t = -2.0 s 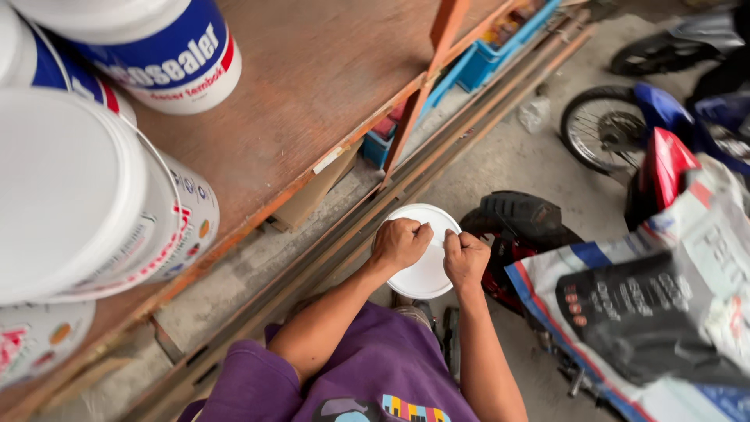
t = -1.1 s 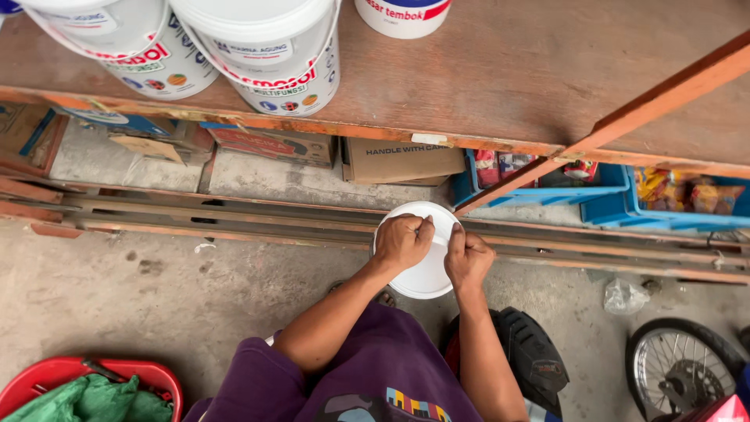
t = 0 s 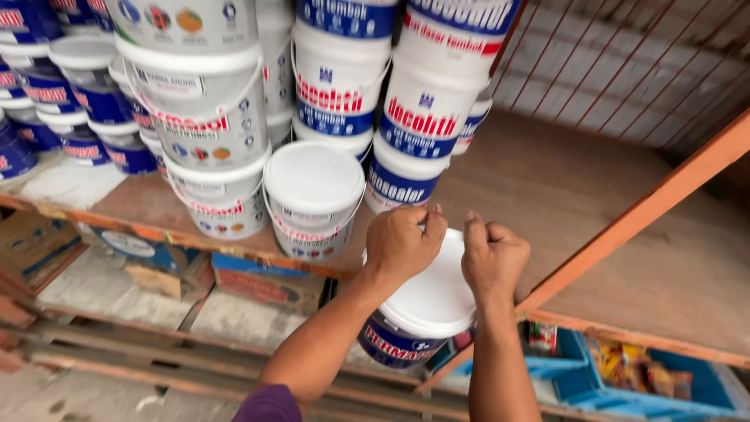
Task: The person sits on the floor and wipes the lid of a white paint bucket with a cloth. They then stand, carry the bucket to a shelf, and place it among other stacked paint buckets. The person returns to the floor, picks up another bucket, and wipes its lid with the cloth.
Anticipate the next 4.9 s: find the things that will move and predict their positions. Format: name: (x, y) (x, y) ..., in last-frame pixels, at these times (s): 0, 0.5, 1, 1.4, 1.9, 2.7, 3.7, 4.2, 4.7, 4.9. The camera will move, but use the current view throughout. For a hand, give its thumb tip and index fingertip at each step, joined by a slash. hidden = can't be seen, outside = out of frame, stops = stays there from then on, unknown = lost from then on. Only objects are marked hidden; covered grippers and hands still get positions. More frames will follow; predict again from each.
blue Permafix paint bucket with white lid: (420, 299) (416, 252) (406, 233) (404, 236) (411, 223) (411, 217) (410, 212) stops
left hand: (436, 210)/(419, 238) (439, 153)/(427, 184) (421, 153)/(415, 178) (419, 152)/(414, 173) (416, 204)/(414, 196) (387, 256)/(363, 225) (382, 242)/(360, 215) (415, 238)/(390, 205) (419, 209)/(403, 180) (424, 207)/(405, 180)
right hand: (476, 218)/(479, 255) (476, 164)/(479, 195) (453, 159)/(456, 185) (451, 159)/(456, 186) (447, 203)/(461, 181) (427, 249)/(455, 234) (428, 259)/(451, 237) (440, 227)/(474, 204) (429, 216)/(448, 198) (433, 214)/(444, 203)

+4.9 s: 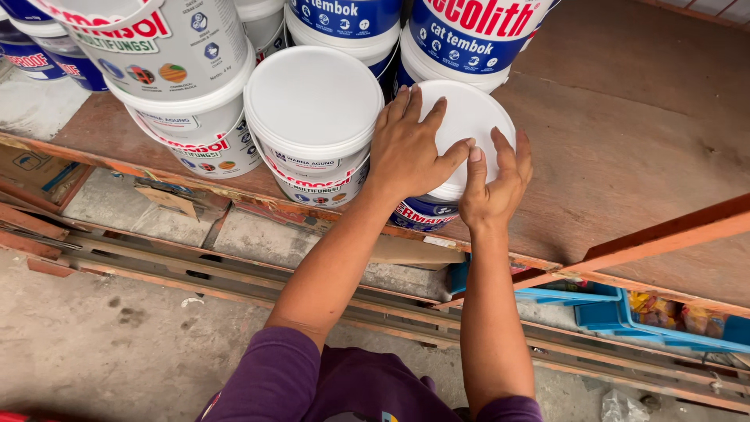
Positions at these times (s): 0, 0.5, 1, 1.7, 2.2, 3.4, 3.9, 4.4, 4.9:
blue Permafix paint bucket with white lid: (451, 152) (445, 167) (448, 165) (447, 172) (445, 187) (455, 171) stops
left hand: (467, 141)/(441, 98) (468, 112)/(443, 77) (471, 123)/(443, 85) (472, 134)/(448, 88) (469, 143)/(443, 100) (447, 238)/(433, 187) (417, 270)/(404, 231) (295, 274)/(282, 261) (98, 311)/(77, 310)
right hand: (477, 151)/(494, 132) (474, 110)/(487, 100) (477, 108)/(483, 101) (479, 124)/(491, 105) (479, 124)/(488, 116) (462, 220)/(487, 190) (435, 261)/(441, 248) (323, 260)/(321, 265) (123, 274)/(134, 283)

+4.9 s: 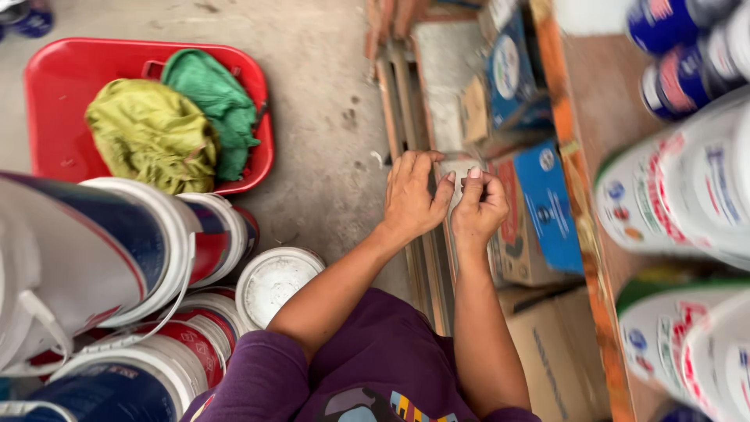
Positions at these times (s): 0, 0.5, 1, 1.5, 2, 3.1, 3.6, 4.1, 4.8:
left hand: (450, 177)/(442, 158) (349, 91)/(334, 81) (218, 9)/(208, 15) outside outside outside outside outside outside
right hand: (479, 169)/(469, 178) (374, 64)/(372, 79) outside/(255, 5) outside outside outside outside outside outside

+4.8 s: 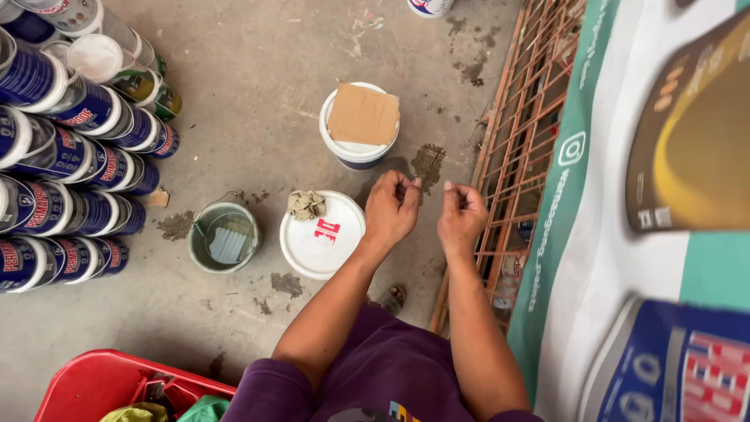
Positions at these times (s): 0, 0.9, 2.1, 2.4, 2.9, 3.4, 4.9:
left hand: (419, 183)/(409, 190) outside outside outside outside outside outside
right hand: (449, 185)/(448, 190) outside outside outside outside outside outside

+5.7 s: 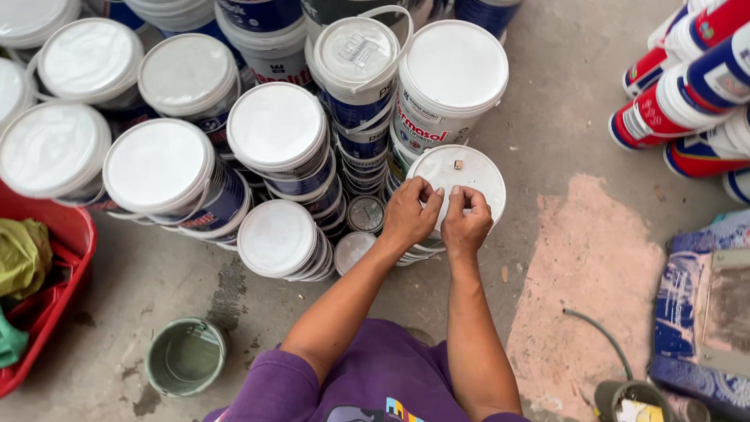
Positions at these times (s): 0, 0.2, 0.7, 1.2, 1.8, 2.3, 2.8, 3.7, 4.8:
left hand: (442, 191)/(429, 198) (446, 174)/(433, 179) (453, 165)/(438, 166) (451, 171)/(438, 171) (454, 189)/(442, 188) (457, 198)/(446, 199) (452, 204)/(442, 204) (456, 188)/(445, 167) (451, 178)/(424, 148)
right hand: (457, 187)/(457, 190) (458, 175)/(459, 178) (465, 167)/(468, 162) (462, 173)/(481, 161) (461, 192)/(480, 186) (467, 198)/(483, 195) (461, 204)/(481, 197) (461, 192)/(494, 185) (475, 189)/(505, 191)

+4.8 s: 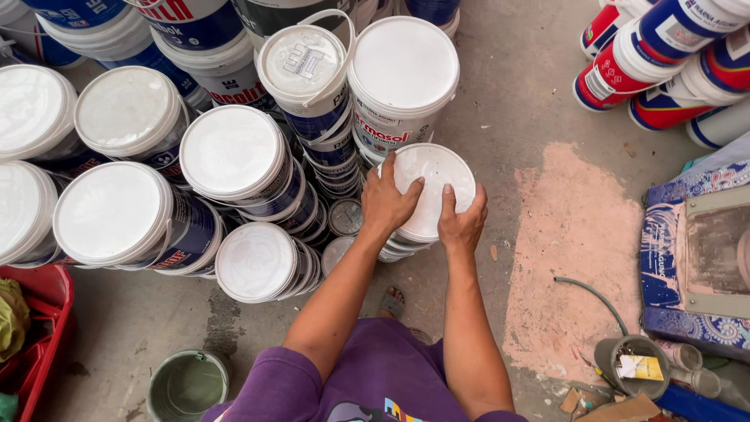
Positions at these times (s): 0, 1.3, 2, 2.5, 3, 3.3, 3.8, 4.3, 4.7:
green and white paint bucket with white lid: (429, 193) (429, 193) (427, 193) (426, 194) (425, 196) (421, 199) (416, 221) (411, 224) (385, 238)
left hand: (421, 181)/(391, 153) (422, 182)/(395, 151) (429, 180)/(413, 156) (432, 174)/(419, 181) (422, 177)/(420, 182) (423, 172)/(425, 174) (419, 204)/(420, 204) (410, 216)/(412, 220) (377, 228)/(377, 237)
right hand: (447, 188)/(477, 185) (450, 186)/(465, 198) (452, 183)/(458, 186) (450, 179)/(458, 196) (448, 184)/(455, 201) (457, 175)/(459, 192) (463, 192)/(464, 218) (453, 204)/(454, 231) (414, 212)/(421, 235)

